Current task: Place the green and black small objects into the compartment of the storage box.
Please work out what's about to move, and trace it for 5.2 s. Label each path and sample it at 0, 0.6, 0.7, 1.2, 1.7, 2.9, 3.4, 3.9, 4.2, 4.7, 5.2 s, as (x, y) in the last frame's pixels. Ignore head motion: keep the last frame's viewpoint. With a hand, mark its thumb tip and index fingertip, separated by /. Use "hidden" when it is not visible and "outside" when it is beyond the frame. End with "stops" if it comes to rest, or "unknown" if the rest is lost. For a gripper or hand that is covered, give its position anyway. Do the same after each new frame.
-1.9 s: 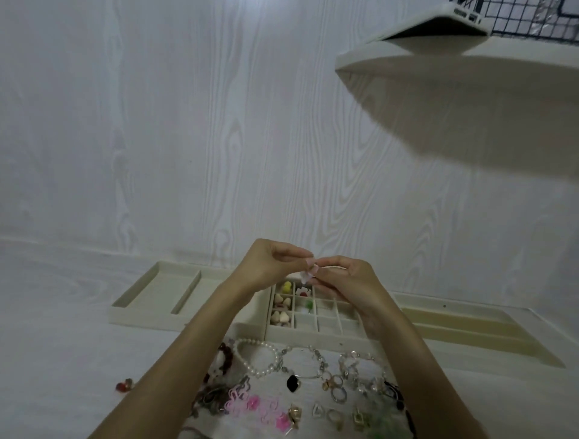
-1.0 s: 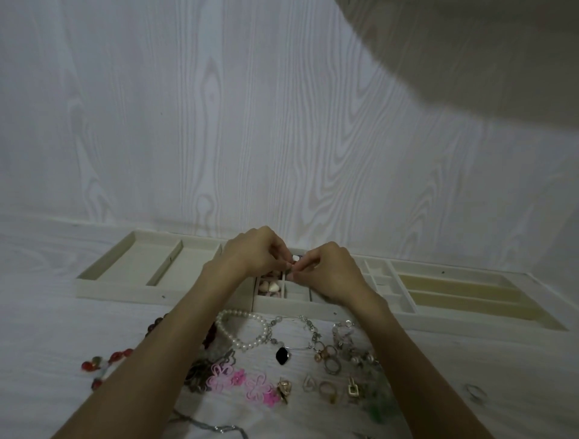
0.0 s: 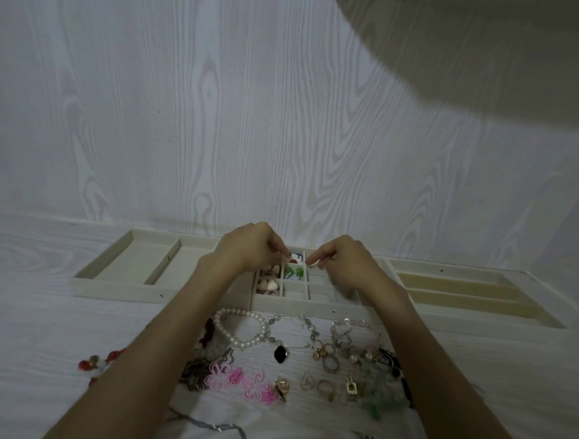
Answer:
black diamond-shaped earring: (281, 354) (281, 354) (281, 354) (281, 354) (281, 354) (281, 354) (281, 354) (284, 349) (292, 336) (328, 291) (319, 252)
black diamond-shaped earring: (280, 394) (280, 394) (280, 394) (280, 394) (280, 394) (280, 394) (285, 406) (289, 419) (294, 413) stops
left hand: (287, 256)/(290, 255) (272, 263)/(297, 269) (272, 265)/(296, 271) (283, 266)/(292, 272) (285, 253)/(291, 254) (261, 291)/(275, 294) (279, 343)/(299, 331) (283, 348)/(293, 345) (289, 337)/(298, 331) (326, 289)/(329, 282) (262, 248)/(253, 256)
right hand: (331, 263)/(303, 263) (323, 264)/(295, 261) (323, 264)/(295, 260) (320, 262)/(297, 264) (323, 260)/(298, 263) (325, 306)/(305, 308) (281, 410)/(257, 395) (284, 425)/(287, 417) (296, 356)/(296, 355) (327, 295)/(329, 292) (321, 250)/(319, 253)

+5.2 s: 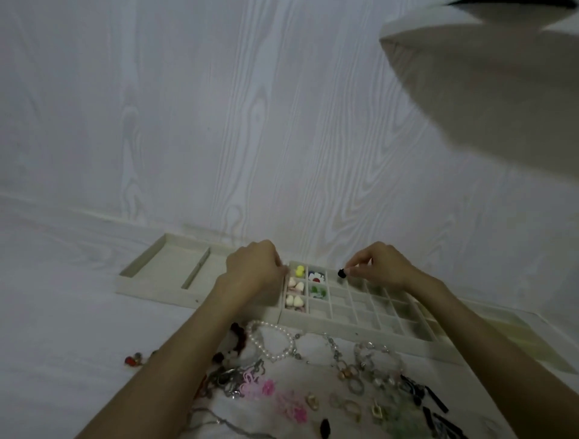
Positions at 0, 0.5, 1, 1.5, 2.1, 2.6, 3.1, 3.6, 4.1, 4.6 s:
black diamond-shaped earring: (342, 273) (333, 281) stops
black diamond-shaped earring: (325, 428) (325, 428) (325, 428) (325, 428) (319, 395) (338, 333) (353, 299) (350, 265) (342, 282) (339, 282)
left hand: (290, 263)/(280, 270) (294, 279)/(275, 283) (294, 274)/(275, 281) (309, 284)/(307, 286) (326, 361)/(330, 371) (334, 341)/(338, 334) (339, 282)/(338, 284) (287, 272)/(275, 279) (292, 280)/(278, 283) (291, 280)/(278, 282)
right hand: (344, 271)/(343, 274) (333, 278)/(333, 281) (333, 270)/(331, 273) (336, 350)/(321, 349) (326, 403)/(321, 394) (343, 340)/(339, 332) (350, 295)/(352, 295) (353, 265)/(348, 268) (340, 277)/(343, 279) (338, 275)/(336, 278)

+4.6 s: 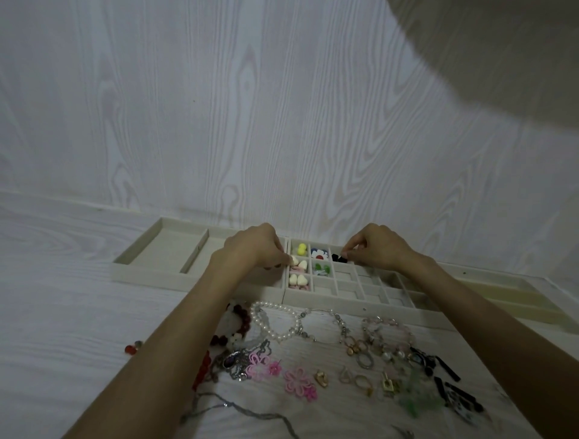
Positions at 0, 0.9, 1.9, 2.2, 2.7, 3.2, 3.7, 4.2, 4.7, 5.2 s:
silver triangular earring: (346, 376) (346, 376) (346, 376) (346, 376) (346, 376) (346, 376) (346, 376) (344, 343) (376, 323) (369, 241)
left hand: (293, 259)/(280, 262) (330, 230)/(333, 233) (342, 248)/(333, 242) (333, 248)/(332, 248) (331, 246)/(335, 251) (326, 248)/(335, 249) (322, 332)/(333, 334) (335, 340)/(353, 326) (380, 324)/(389, 325) (289, 238)/(286, 232)
right hand: (342, 251)/(340, 254) (348, 248)/(347, 247) (339, 255)/(341, 247) (361, 235)/(341, 247) (357, 247)/(336, 262) (391, 300)/(374, 304) (358, 365)/(349, 359) (357, 357)/(353, 344) (381, 330)/(380, 313) (369, 240)/(369, 235)

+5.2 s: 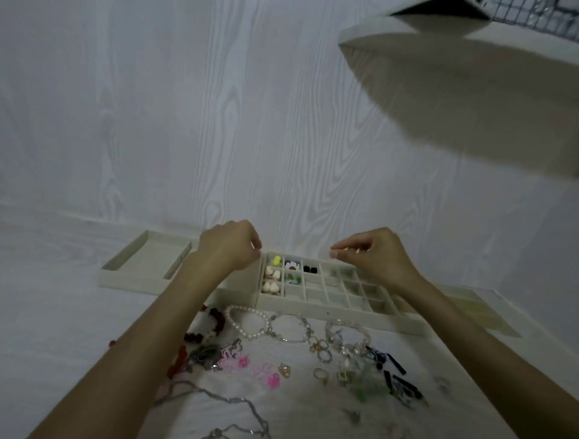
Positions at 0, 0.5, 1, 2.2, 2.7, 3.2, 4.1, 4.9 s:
silver triangular earring: (332, 253) (309, 281) (333, 268) (325, 273) stops
gold triangular earring: (285, 369) (285, 369) (285, 369) (285, 369) (282, 367) (301, 328) (349, 304) (332, 263)
left hand: (263, 249)/(262, 244) (262, 272)/(261, 264) (264, 276)/(263, 262) (284, 308)/(289, 303) (287, 359)/(288, 360) (302, 320)/(303, 309) (356, 298)/(349, 298) (266, 265)/(256, 271)
right hand: (331, 250)/(331, 247) (307, 281)/(305, 278) (331, 262)/(332, 263) (320, 328)/(312, 323) (304, 348)/(293, 339) (307, 336)/(305, 318) (350, 310)/(347, 296) (331, 260)/(331, 261)

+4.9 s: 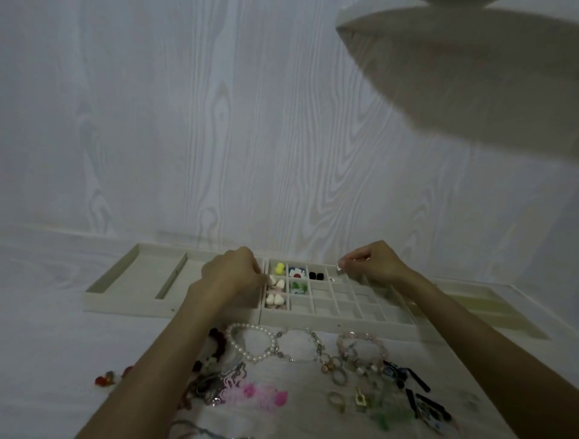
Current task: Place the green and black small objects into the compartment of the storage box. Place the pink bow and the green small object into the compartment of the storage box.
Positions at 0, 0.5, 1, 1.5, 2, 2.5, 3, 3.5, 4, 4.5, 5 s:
gold triangular earring: (340, 268) (339, 278) stops
pink flower bow earring: (271, 397) (271, 397) (271, 397) (271, 397) (271, 397) (271, 397) (271, 397) (271, 397) (292, 378) (312, 359) (334, 363)
gold rectangular earring: (361, 399) (361, 399) (361, 399) (361, 399) (361, 399) (361, 399) (361, 399) (361, 399) (354, 386) (333, 373) (349, 394)
left hand: (269, 275)/(258, 282) (269, 279)/(258, 282) (293, 228)/(307, 226) (331, 271)/(339, 275) (335, 272)/(336, 269) (333, 265)/(343, 266) (288, 322)/(307, 316) (292, 381)/(306, 377) (295, 415)/(289, 407) (314, 347)/(319, 355) (339, 367)/(347, 358)
right hand: (339, 265)/(339, 267) (338, 274)/(336, 276) (365, 260)/(349, 263) (361, 269)/(336, 274) (358, 271)/(335, 275) (372, 268)/(345, 275) (367, 352)/(346, 348) (360, 386)/(348, 372) (357, 377)/(349, 372) (341, 366)/(326, 348) (343, 363)/(340, 352)

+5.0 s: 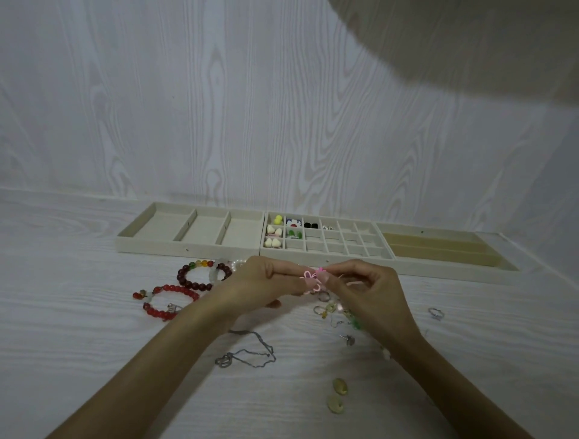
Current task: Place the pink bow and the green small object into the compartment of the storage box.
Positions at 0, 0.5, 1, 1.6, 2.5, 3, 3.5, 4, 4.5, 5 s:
pink flower bow earring: (315, 279) (335, 219) (350, 200) (350, 224) (349, 229) (348, 228) (349, 226) (343, 228) stops
pink flower bow earring: (242, 304) (242, 304) (242, 304) (242, 304) (242, 304) (242, 304) (242, 304) (242, 304) (247, 290) (261, 268)
left hand: (316, 278)/(324, 272) (333, 218)/(337, 216) (347, 200)/(346, 199) (347, 223)/(344, 222) (342, 224)/(352, 226) (342, 228)/(350, 227) (339, 220)/(349, 223) (238, 252)/(242, 257) (226, 274)/(248, 261) (259, 271)/(262, 268)
right hand: (320, 276)/(319, 269) (353, 218)/(346, 214) (352, 198)/(354, 196) (358, 217)/(353, 215) (364, 212)/(346, 222) (360, 215)/(343, 223) (361, 211)/(343, 218) (258, 281)/(249, 274) (250, 285)/(245, 289) (263, 259)/(257, 269)

